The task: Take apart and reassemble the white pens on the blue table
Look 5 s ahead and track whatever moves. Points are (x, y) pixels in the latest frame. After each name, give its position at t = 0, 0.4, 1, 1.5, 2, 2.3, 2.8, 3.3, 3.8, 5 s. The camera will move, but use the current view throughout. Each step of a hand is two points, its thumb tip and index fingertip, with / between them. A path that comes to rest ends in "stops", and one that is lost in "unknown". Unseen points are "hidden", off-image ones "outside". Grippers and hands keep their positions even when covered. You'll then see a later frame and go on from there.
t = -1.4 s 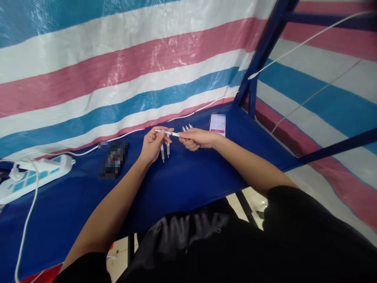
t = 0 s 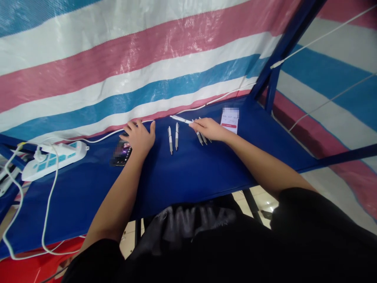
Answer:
white pen with grey grip: (186, 121) (185, 123) (186, 123) (189, 125) (188, 134) (190, 129) (187, 126) (185, 126) (184, 125) (182, 122)
left hand: (156, 122)/(146, 120) (164, 122)/(158, 121) (156, 124)/(144, 118) (177, 131)/(176, 121) (181, 137)/(178, 139) (181, 134)/(180, 136) (179, 131)/(179, 133) (179, 131)/(179, 132) (178, 130)/(178, 133) (176, 128)/(176, 129)
right hand: (189, 124)/(198, 131) (188, 126)/(197, 133) (189, 124)/(197, 133) (189, 124)/(198, 132) (188, 137)/(201, 139) (192, 122)/(201, 129) (194, 123)/(200, 123) (195, 122)/(199, 121) (197, 107)/(201, 106) (202, 104)/(206, 103)

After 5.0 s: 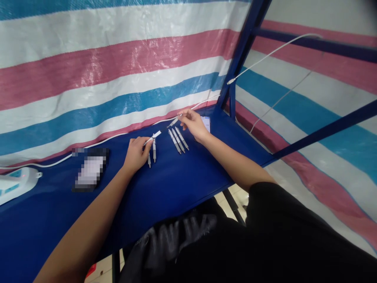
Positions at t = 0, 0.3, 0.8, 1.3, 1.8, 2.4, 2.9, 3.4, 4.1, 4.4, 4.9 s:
white pen with grey grip: (158, 134) (161, 133) (161, 136) (161, 137) (163, 139) (167, 154) (164, 144) (168, 136) stops
left hand: (152, 140)/(153, 141) (153, 142)/(154, 144) (154, 143)/(155, 146) (154, 142)/(155, 143) (154, 142)/(156, 145) (162, 155)/(162, 149) (162, 135)/(160, 136) (153, 136)/(153, 138) (157, 143)/(156, 141) (158, 143)/(156, 141) (158, 144)/(154, 138)
right hand: (175, 116)/(179, 114) (167, 125)/(171, 124) (165, 128)/(174, 132) (167, 126)/(176, 135) (168, 131)/(177, 139) (170, 149)/(171, 148) (162, 141)/(160, 144) (163, 135)/(161, 119) (163, 134)/(160, 119) (163, 134)/(160, 123) (164, 132)/(162, 121)

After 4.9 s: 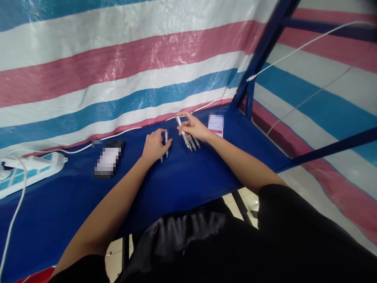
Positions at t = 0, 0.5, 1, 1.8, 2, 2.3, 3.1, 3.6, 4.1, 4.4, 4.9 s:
white pen with grey grip: (166, 143) (166, 143) (163, 140) (161, 140) (161, 139) (161, 139) (162, 139) (159, 136) (166, 129) stops
left hand: (169, 139)/(166, 133) (167, 140)/(167, 132) (163, 137)/(161, 126) (161, 136)/(161, 124) (161, 135)/(160, 124) (162, 135)/(160, 125) (162, 135)/(162, 126) (160, 130)/(157, 121) (165, 127)/(164, 125) (165, 122)/(164, 126) (161, 123)/(160, 126)
right hand: (177, 128)/(176, 117) (177, 131)/(176, 120) (177, 127)/(176, 117) (177, 127)/(176, 117) (176, 129)/(175, 116) (177, 129)/(177, 119) (179, 133)/(175, 128) (178, 131)/(176, 127) (171, 131)/(186, 142) (171, 137)/(183, 144) (174, 131)/(181, 131)

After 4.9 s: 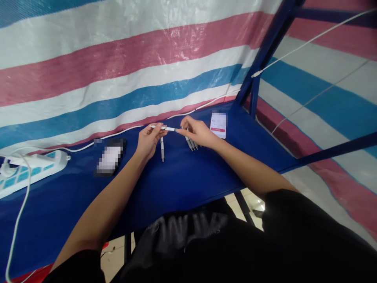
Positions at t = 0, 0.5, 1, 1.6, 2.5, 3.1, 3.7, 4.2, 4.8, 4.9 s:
white pen with grey grip: (169, 129) (170, 128) (170, 128) (177, 126) (175, 126) (175, 128) (176, 130) (177, 132) stops
left hand: (162, 122)/(161, 124) (164, 125)/(160, 126) (164, 127)/(161, 127) (169, 133)/(171, 130) (170, 132)/(171, 129) (172, 133)/(174, 131) (170, 134)/(173, 132) (171, 134)/(173, 134) stops
right hand: (176, 130)/(182, 129) (179, 132)/(182, 126) (179, 125)/(183, 130) (188, 108)/(188, 105) (192, 104)/(194, 105) (182, 119)/(184, 116) (182, 129)/(186, 122) (180, 126)/(187, 127) (182, 128)/(190, 138) (182, 125)/(187, 135)

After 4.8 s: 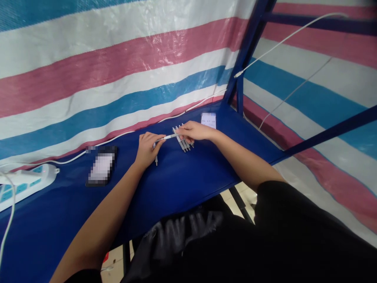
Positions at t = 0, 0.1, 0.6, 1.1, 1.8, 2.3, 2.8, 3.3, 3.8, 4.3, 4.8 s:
white pen with grey grip: (170, 137) (171, 136) (175, 147) (176, 138) (175, 136) (175, 137) (175, 140) (174, 138) (175, 132) stops
left hand: (164, 139)/(166, 138) (165, 139)/(166, 137) (169, 142)/(171, 140) (137, 136)/(128, 131) (143, 139)/(134, 133) (156, 142)/(151, 138) (160, 143)/(157, 139) (159, 145)/(157, 137) (162, 144)/(157, 135) (157, 142)/(155, 132) (158, 143)/(157, 132)
right hand: (173, 131)/(182, 140) (173, 128)/(179, 137) (170, 150)/(161, 132) (172, 140)/(166, 122) (173, 139)/(167, 120) (173, 139)/(167, 122) (168, 137)/(166, 127) (166, 135)/(166, 123) (168, 127)/(169, 115) (167, 132)/(167, 118) (168, 132)/(168, 119)

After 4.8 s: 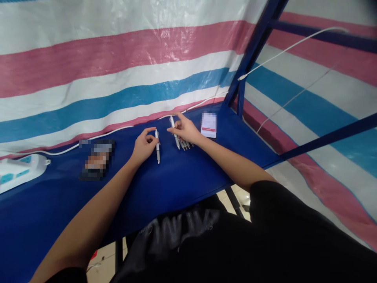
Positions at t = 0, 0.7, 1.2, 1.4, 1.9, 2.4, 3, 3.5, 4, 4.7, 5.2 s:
white pen with grey grip: (175, 132) (173, 136) (173, 134) (173, 135) (175, 140) stops
white pen with grey grip: (157, 146) (158, 147) (158, 147) (158, 146) (158, 146) (157, 141) (164, 135) (164, 132) stops
white pen with grey grip: hidden hidden hidden hidden hidden hidden (198, 133) (198, 133) (196, 134) (194, 133) (189, 135)
left hand: (157, 140)/(156, 129) (157, 140)/(156, 130) (158, 139)/(156, 128) (158, 138)/(156, 128) (159, 138)/(156, 129) (155, 132)/(147, 126) (155, 131)/(156, 134) (154, 130)/(153, 140) stops
right hand: (168, 129)/(168, 116) (164, 132)/(164, 121) (164, 129)/(165, 118) (164, 131)/(164, 121) (166, 134)/(163, 129) (163, 132)/(167, 133) (169, 137)/(175, 146) (176, 122)/(177, 128) (190, 128)/(188, 126) (188, 130)/(186, 120) (186, 127)/(183, 125)

